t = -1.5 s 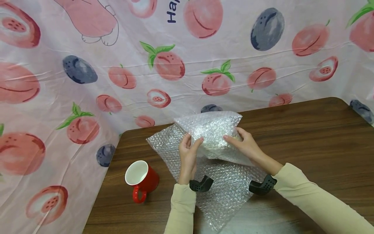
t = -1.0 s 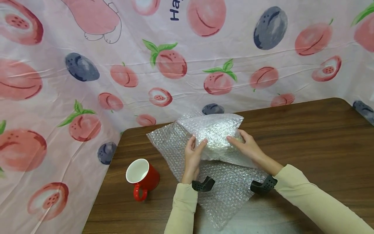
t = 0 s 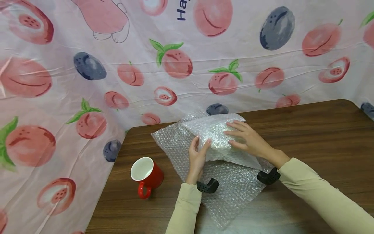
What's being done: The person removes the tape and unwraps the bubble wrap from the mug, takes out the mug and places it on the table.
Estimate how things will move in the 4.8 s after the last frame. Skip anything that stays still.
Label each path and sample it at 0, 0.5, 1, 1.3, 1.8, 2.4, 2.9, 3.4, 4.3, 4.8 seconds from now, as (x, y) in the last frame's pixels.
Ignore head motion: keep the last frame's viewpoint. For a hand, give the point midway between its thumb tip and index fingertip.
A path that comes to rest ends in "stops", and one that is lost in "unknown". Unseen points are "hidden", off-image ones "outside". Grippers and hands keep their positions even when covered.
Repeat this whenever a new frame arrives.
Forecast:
left hand: (198, 137) (196, 137) (211, 145) (217, 150) (219, 150) (216, 150) (217, 152) (216, 153) (211, 154) (216, 155)

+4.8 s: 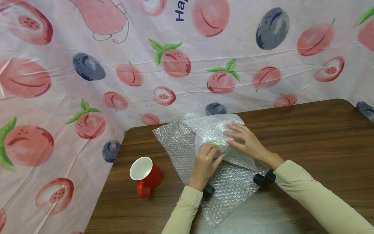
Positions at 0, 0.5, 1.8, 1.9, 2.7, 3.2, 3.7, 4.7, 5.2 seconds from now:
left hand: (215, 153) (213, 152) (209, 147) (209, 144) (209, 130) (206, 136) (211, 142) (214, 140) (214, 141)
right hand: (219, 137) (219, 137) (219, 139) (219, 138) (221, 131) (221, 128) (222, 126) (223, 120) (225, 112)

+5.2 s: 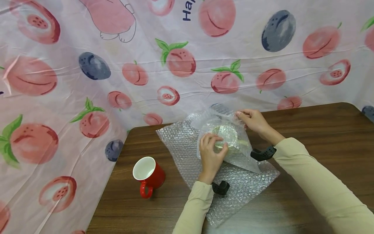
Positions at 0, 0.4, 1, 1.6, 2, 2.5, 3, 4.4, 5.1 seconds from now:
left hand: (218, 142) (217, 142) (217, 144) (217, 144) (217, 144) (217, 144) (217, 143) (209, 137) (209, 136)
right hand: (229, 113) (231, 104) (234, 95) (227, 96) (225, 93) (225, 100) (220, 132) (218, 143) (223, 133)

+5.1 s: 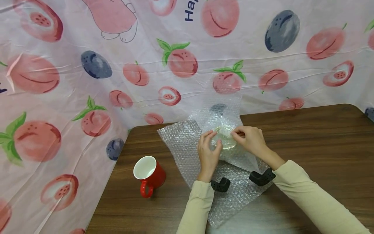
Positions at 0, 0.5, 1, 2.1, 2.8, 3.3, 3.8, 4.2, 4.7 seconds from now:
bubble wrap sheet: (224, 131) (225, 132) (228, 133) (235, 133) (233, 134) stops
right hand: (225, 133) (231, 128) (250, 125) unknown

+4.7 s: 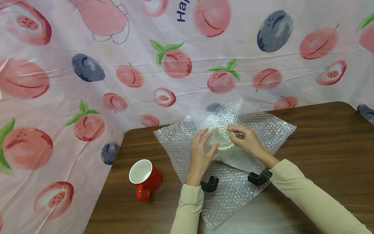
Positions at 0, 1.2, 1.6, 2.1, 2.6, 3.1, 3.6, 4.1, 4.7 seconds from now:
bubble wrap sheet: (231, 133) (229, 133) (229, 133) (229, 133) (229, 133) (229, 133) (228, 134) (226, 134) (223, 135)
left hand: (209, 138) (212, 140) (211, 137) (209, 135) (208, 134) (205, 133) (195, 131) (174, 132) (158, 141)
right hand: (222, 133) (224, 136) (226, 136) (225, 138) (219, 145) (217, 149) stops

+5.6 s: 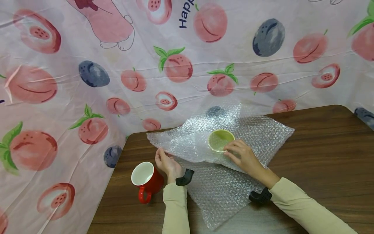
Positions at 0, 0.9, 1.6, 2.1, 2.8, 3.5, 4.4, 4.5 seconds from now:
left hand: (154, 147) (175, 137) (207, 139) (206, 139) (208, 137) (207, 133) stops
right hand: (217, 153) (217, 152) (217, 152) (220, 137) (222, 132) stops

